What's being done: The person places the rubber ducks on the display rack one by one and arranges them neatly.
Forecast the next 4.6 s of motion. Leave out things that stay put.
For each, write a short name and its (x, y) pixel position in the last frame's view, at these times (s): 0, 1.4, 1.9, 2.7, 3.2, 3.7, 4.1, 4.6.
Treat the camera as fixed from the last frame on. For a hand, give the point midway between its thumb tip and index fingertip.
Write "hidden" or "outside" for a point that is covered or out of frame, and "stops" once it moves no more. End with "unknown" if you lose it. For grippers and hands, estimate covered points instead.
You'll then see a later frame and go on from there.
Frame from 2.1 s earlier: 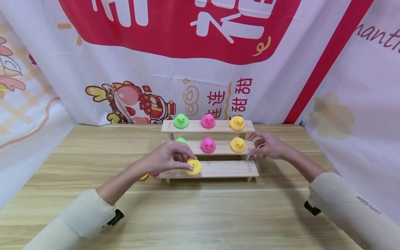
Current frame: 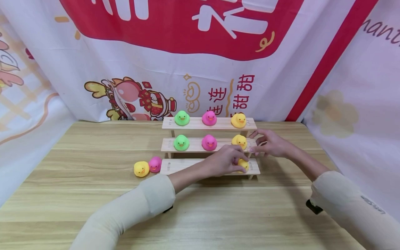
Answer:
left hand: (245, 166) (226, 168) (204, 169) (154, 152) (146, 164) (142, 169) (141, 168) (143, 163)

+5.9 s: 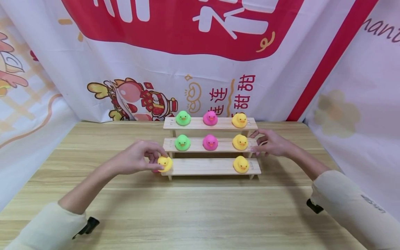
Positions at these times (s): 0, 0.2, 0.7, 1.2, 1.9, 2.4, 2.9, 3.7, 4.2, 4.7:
yellow rubber duck: (164, 164) (168, 164) (179, 165) (193, 167) (208, 166) stops
left hand: (163, 164) (168, 164) (179, 165) (190, 167) (207, 167) (212, 167) (212, 167) (202, 167) (183, 173) (164, 160)

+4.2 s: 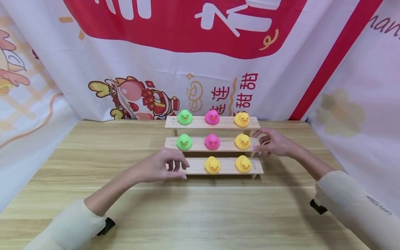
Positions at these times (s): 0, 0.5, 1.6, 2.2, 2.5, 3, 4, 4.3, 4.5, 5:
pink rubber duck: (159, 163) (159, 163) (158, 164) (159, 163) (159, 162) (157, 160) (176, 164) (184, 164) stops
left hand: (184, 173) (165, 159) (158, 161) (158, 164) (157, 163) (154, 160) (174, 164) (181, 165) stops

